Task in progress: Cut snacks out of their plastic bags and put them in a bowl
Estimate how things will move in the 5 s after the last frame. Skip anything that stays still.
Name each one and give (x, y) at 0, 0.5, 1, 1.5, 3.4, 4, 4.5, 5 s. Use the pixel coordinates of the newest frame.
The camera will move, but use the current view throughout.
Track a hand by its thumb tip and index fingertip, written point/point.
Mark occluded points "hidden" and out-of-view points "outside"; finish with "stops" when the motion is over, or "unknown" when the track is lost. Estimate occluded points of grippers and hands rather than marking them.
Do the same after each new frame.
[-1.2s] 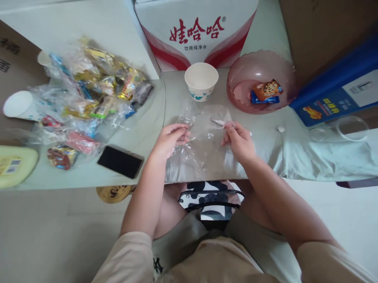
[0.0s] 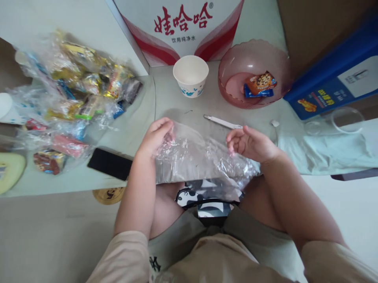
clear plastic wrap: (201, 157) (198, 139) (203, 137) (208, 131) hidden hidden hidden hidden
clear plastic wrap: hidden hidden hidden hidden hidden (61, 69) (131, 112) (207, 136)
orange-yellow cake packet: hidden hidden hidden hidden hidden (67, 70) (135, 113) (206, 128)
left hand: (176, 121)/(171, 129) (168, 111)/(185, 113) (188, 133)/(187, 132) (192, 135)/(191, 132) unknown
right hand: (238, 126)/(226, 142) (202, 141)/(207, 147) (218, 134)/(221, 138) unknown

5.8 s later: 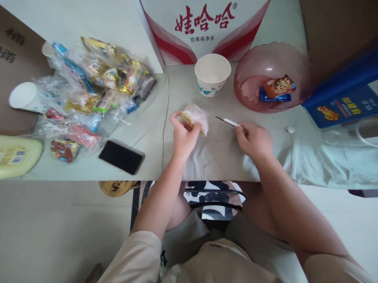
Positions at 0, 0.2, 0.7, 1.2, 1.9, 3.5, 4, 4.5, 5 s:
white utility knife: (234, 124) (239, 124) (244, 127) stops
clear plastic wrap: (194, 119) (193, 119) (204, 131) (212, 137) (213, 126) (219, 119) (216, 133) (221, 142) (214, 138)
orange-yellow cake packet: (191, 120) (193, 121) (207, 134) (216, 129) (205, 119) (258, 87) stops
left hand: (199, 122)/(186, 114) (199, 125)/(188, 113) (189, 118)/(187, 120) (203, 136)/(202, 133) (200, 117)/(201, 123) (193, 115)/(194, 117) (183, 130)/(177, 115) (188, 133)/(189, 132) (187, 136)/(187, 130)
right hand: (236, 127)/(234, 130) (237, 128)/(237, 120) (236, 129)/(229, 128) (237, 127)/(236, 123) (238, 132)/(234, 121) (231, 134)/(227, 131) (247, 128)/(264, 104) (253, 137)/(259, 118) (252, 138)/(249, 134)

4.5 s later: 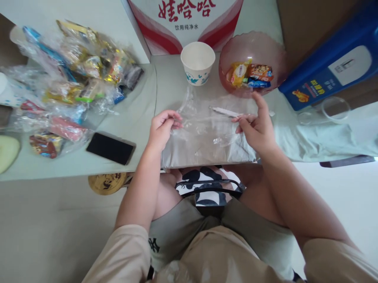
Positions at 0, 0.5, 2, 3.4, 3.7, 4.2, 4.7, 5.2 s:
clear plastic wrap: (208, 126) (202, 124) (206, 124) (206, 130) (200, 129) (207, 126) (202, 120) (203, 127)
left hand: (176, 120)/(178, 118) (175, 124)/(176, 118) (203, 125)/(203, 123) (198, 130)/(199, 131) (183, 109)/(191, 127) (178, 105)/(187, 125) (195, 120)/(191, 115) (189, 120)/(186, 125)
right hand: (236, 119)/(241, 101) (236, 121)/(233, 117) (209, 125)/(211, 125) (215, 129)/(215, 132) (222, 115)/(220, 129) (213, 119)/(216, 111) (206, 119)/(209, 118) (214, 117)/(218, 124)

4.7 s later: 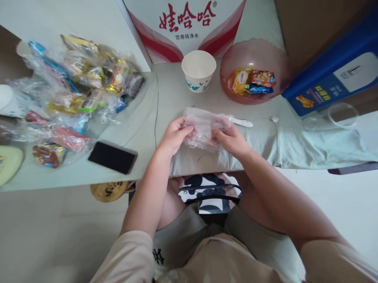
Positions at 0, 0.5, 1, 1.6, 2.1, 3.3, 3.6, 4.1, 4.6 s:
white utility knife: (236, 121) (236, 121) (236, 121) (236, 121) (236, 121) (236, 121) (236, 121) (228, 110) (230, 111)
clear plastic wrap: (205, 128) (205, 136) (210, 133) (214, 91) hidden hidden hidden hidden hidden
clear plastic wrap: hidden hidden hidden hidden hidden (207, 120) (196, 112) (199, 111) (187, 112)
yellow cookie packet: hidden hidden hidden hidden hidden (202, 118) (196, 110) (197, 110) (187, 110)
left hand: (197, 128)/(194, 122) (192, 129)/(189, 134) (207, 133)/(202, 125) (191, 127)/(197, 128) (185, 125)/(188, 128) (196, 122)/(200, 111) (204, 113)/(188, 102) (203, 120)/(193, 100) (185, 110)/(178, 107)
right hand: (209, 127)/(211, 125) (217, 126)/(221, 132) (211, 135)/(217, 134) (215, 95)/(219, 94) (151, 55)/(162, 51) (218, 112)/(221, 117) (214, 120)/(214, 123) (230, 116)/(223, 116) (229, 118)/(226, 113)

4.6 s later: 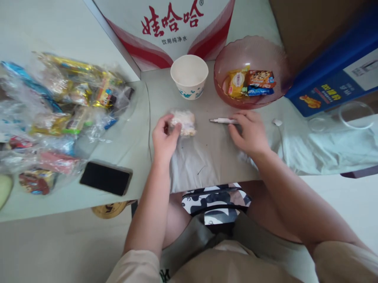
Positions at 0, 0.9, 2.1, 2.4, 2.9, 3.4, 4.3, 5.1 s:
clear plastic wrap: (182, 123) (185, 131) (198, 135) (199, 132) (195, 137) (189, 150) (183, 139) (167, 147)
yellow cookie packet: (182, 122) (193, 132) (199, 133) (199, 131) (199, 134) (201, 130) (210, 138) (248, 91)
yellow cookie packet: hidden (191, 139) (199, 140) (199, 138) (200, 140) (202, 143) (196, 128) (289, 101)
left hand: (181, 123)/(173, 119) (164, 121)/(159, 121) (186, 136)/(187, 131) (181, 129)/(182, 129) (176, 140)/(178, 145) (193, 141)/(191, 137) (160, 116)/(158, 131) (139, 120)/(151, 134)
right hand: (229, 127)/(225, 121) (218, 139)/(213, 139) (214, 136)/(212, 130) (224, 127)/(219, 127) (216, 139)/(212, 142) (217, 146)/(208, 137) (204, 138)/(205, 127) (272, 104)/(282, 84)

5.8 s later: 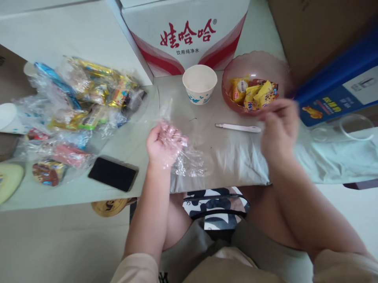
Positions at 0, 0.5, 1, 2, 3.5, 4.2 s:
clear plastic wrap: (180, 149) (182, 153) (205, 139) (200, 138) (195, 137) (202, 142)
left hand: (162, 120)/(167, 135) (154, 130)/(165, 155) (175, 124)/(180, 126) (175, 125)/(166, 126) (176, 128)/(169, 120) (180, 132)/(177, 132)
right hand: (264, 115)/(267, 109) (201, 145)/(198, 135) (229, 118)/(235, 124) (227, 125)/(228, 121) (221, 136)/(215, 130) (232, 132)/(229, 132)

